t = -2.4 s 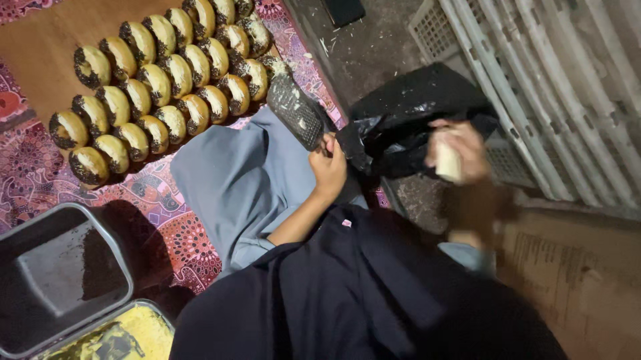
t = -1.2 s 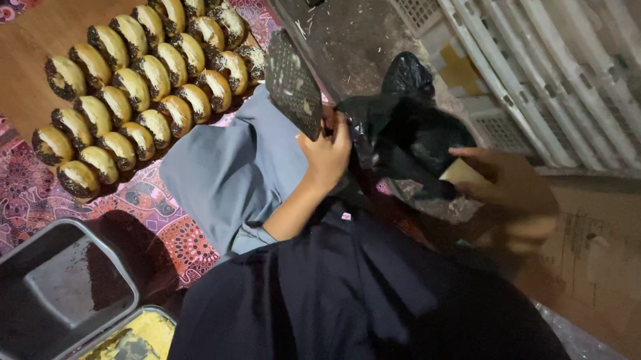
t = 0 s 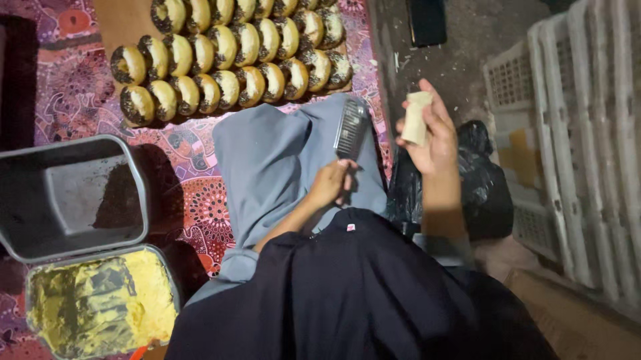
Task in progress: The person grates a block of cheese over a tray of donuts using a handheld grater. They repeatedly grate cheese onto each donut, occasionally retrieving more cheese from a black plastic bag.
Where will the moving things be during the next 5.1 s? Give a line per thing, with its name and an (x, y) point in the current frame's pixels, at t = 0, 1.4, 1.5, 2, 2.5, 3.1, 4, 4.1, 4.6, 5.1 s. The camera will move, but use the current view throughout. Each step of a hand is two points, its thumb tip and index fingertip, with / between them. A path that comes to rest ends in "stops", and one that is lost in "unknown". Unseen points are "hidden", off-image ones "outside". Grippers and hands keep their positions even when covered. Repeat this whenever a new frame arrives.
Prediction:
metal handheld grater: (351, 130) (306, 126) (307, 128) (307, 66) (287, 19) (296, 33) (266, 36) (267, 43) (251, 30) (247, 52)
block of cheese: (416, 118) (369, 125) (365, 122) (317, 48) (293, 4) hidden hidden hidden (248, 13) (246, 1)
left hand: (343, 162)/(354, 170) (306, 157)/(315, 152) (307, 156)/(316, 154) (309, 91)/(314, 99) (296, 34)/(299, 50) (300, 49)/(303, 59) (274, 49)/(279, 63) (272, 60)/(278, 68) (263, 43)/(269, 49) (251, 72)/(259, 75)
right hand: (431, 111)/(426, 86) (372, 124)/(368, 108) (361, 124)/(361, 108) (314, 52)/(314, 39) (291, 5)/outside (296, 7)/(297, 8) (271, 11)/(270, 10) (268, 10)/(269, 7) (247, 11)/(248, 8) outside

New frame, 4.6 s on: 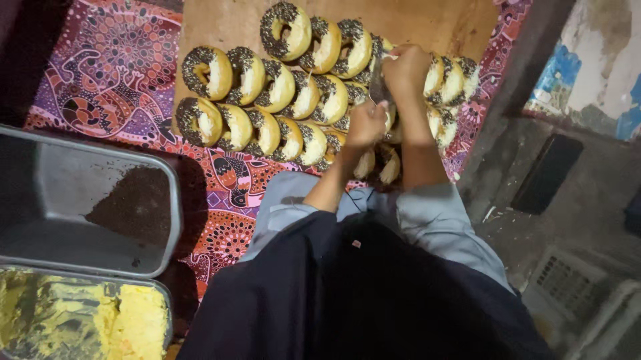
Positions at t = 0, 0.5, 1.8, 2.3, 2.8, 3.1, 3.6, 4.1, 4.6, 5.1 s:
metal handheld grater: (379, 78) (367, 115) (319, 68) (287, 35) (290, 120) (246, 132) (213, 140) (225, 169) (213, 110) (218, 110)
block of cheese: (389, 57) (402, 59) hidden hidden (291, 16) (248, 102) (208, 138) (210, 120) (213, 99) (225, 114)
left hand: (385, 103)/(386, 112) (360, 144)/(365, 148) (329, 93)/(331, 108) (302, 60)/(303, 77) (295, 152)/(303, 152) (254, 165)/(266, 167) (232, 170)/(237, 172) (241, 187)/(246, 199) (226, 133)/(234, 145) (234, 127)/(241, 140)
right hand: (389, 55)/(393, 51) (407, 52)/(405, 51) (329, 27)/(332, 30) (298, 14)/(302, 14) (289, 11)/(290, 10) (248, 99)/(247, 89) (206, 141)/(209, 132) (207, 128)/(213, 126) (215, 97)/(214, 93) (204, 70)/(212, 68)

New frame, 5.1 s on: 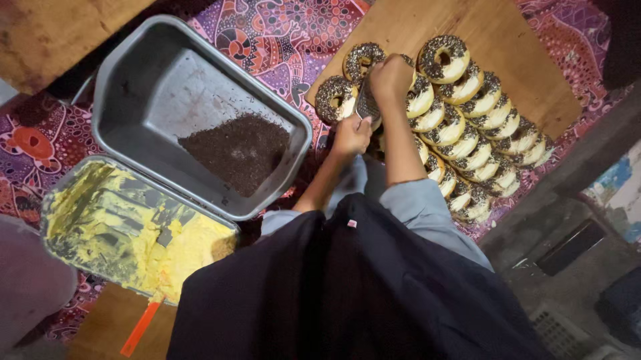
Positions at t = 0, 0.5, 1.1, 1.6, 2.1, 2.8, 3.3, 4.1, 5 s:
metal handheld grater: (367, 100) (363, 140) (357, 165) (400, 90) (409, 133) (369, 167) (367, 163) (329, 184) (380, 171)
block of cheese: (392, 106) (388, 121) hidden hidden (439, 112) hidden hidden (408, 199) hidden
left hand: (369, 120)/(368, 133) (353, 165)/(352, 176) (351, 188)/(353, 190) (391, 120)/(390, 131) (400, 156)/(393, 166) (358, 193)/(361, 195) (368, 186)/(364, 193) (322, 214)/(317, 219) (373, 196)/(369, 210)
right hand: (382, 64)/(387, 66) (394, 120)/(392, 117) (380, 113)/(383, 113) (412, 82)/(414, 83) (448, 101)/(441, 103) (429, 111)/(423, 115) (384, 139)/(388, 140) (417, 196)/(413, 193) (396, 165)/(398, 166)

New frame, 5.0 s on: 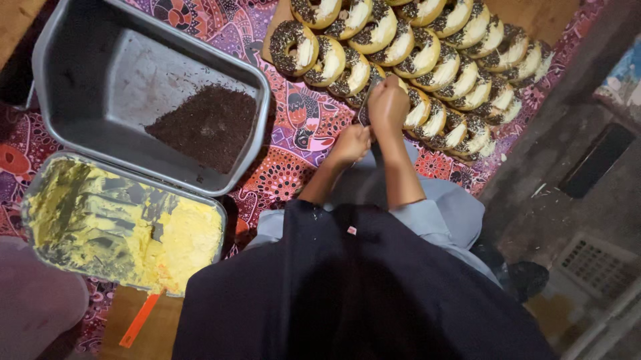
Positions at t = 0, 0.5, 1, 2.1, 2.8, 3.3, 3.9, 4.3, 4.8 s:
metal handheld grater: (369, 98) (346, 138) (326, 142) (300, 116) (368, 170) (387, 202) (409, 211) (465, 210) (512, 186)
block of cheese: hidden hidden (403, 94) (434, 132) (451, 183) (433, 231) (489, 252) (520, 247) (538, 196)
left hand: (368, 128)/(367, 143) (341, 164)/(342, 178) (320, 168)/(323, 180) (300, 149)/(299, 148) (368, 201)/(360, 195) (388, 231)/(385, 226) (408, 238)/(406, 239) (451, 235)/(446, 240) (497, 209)/(493, 216)
right hand: (381, 82)/(384, 84) (392, 74)/(389, 74) (412, 86)/(407, 86) (442, 126)/(436, 126) (461, 186)/(458, 175) (445, 230)/(436, 224) (493, 255)/(494, 245) (521, 246)/(522, 240) (539, 195)/(543, 191)

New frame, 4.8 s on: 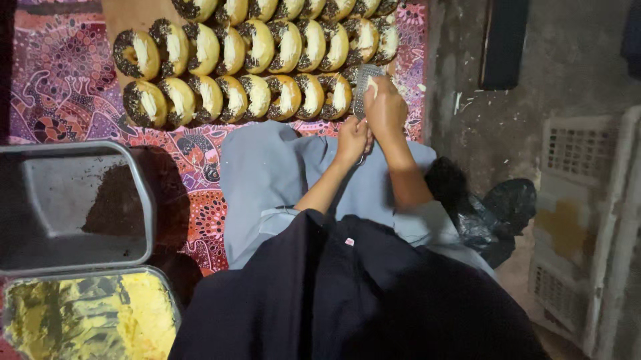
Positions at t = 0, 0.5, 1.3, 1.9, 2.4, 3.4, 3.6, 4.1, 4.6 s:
metal handheld grater: (365, 90) (363, 131) (336, 156) (392, 84) (397, 74) (377, 143) (393, 121) (385, 118) (384, 140)
block of cheese: (373, 87) (368, 84) (388, 82) (435, 44) (461, 56) (448, 159) (410, 125) (402, 104) (395, 87)
left hand: (368, 120)/(367, 129) (364, 152)/(364, 164) (335, 182)/(335, 192) (383, 107)/(383, 119) (394, 101)/(391, 114) (369, 166)/(368, 182) (389, 146)/(388, 159) (388, 140)/(388, 146) (380, 163)/(380, 173)
right hand: (371, 86)/(375, 79) (370, 85)/(373, 89) (397, 79)/(391, 75) (452, 37)/(439, 31) (476, 49)/(469, 41) (452, 161)/(454, 152) (411, 124)/(414, 117) (394, 103)/(399, 103) (397, 103)/(399, 102)

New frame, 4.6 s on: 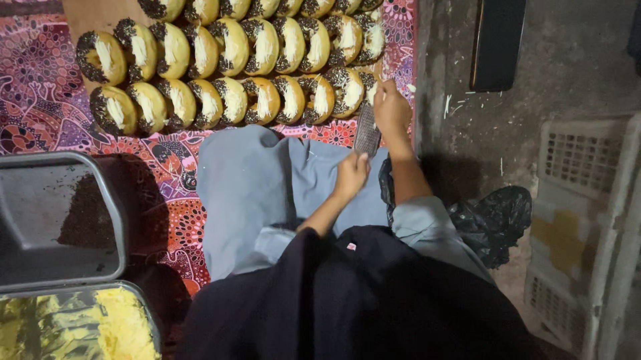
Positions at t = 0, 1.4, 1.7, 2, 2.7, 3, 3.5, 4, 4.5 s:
metal handheld grater: (368, 130) (375, 94) (385, 21) outside (384, 10) (357, 96) (330, 145) (355, 225) (405, 297)
block of cheese: (379, 74) (380, 32) (397, 3) outside outside outside (404, 149) (374, 273) (397, 303)
large black plastic bag: (451, 220) (451, 220) (451, 220) (451, 220) (451, 220) (451, 220) (451, 220) (451, 220) (398, 187)
left hand: (364, 154)/(365, 165) (378, 112)/(380, 129) (387, 50)/(387, 71) outside/(382, 11) (388, 38)/(385, 51) (357, 128)/(359, 138) (323, 176)/(323, 186) (334, 246)/(331, 251) (370, 185)/(376, 146)
right hand: (381, 91)/(384, 89) (388, 19)/(385, 20) outside outside outside outside (417, 150)/(409, 140) (383, 285)/(385, 262) (401, 311)/(405, 293)

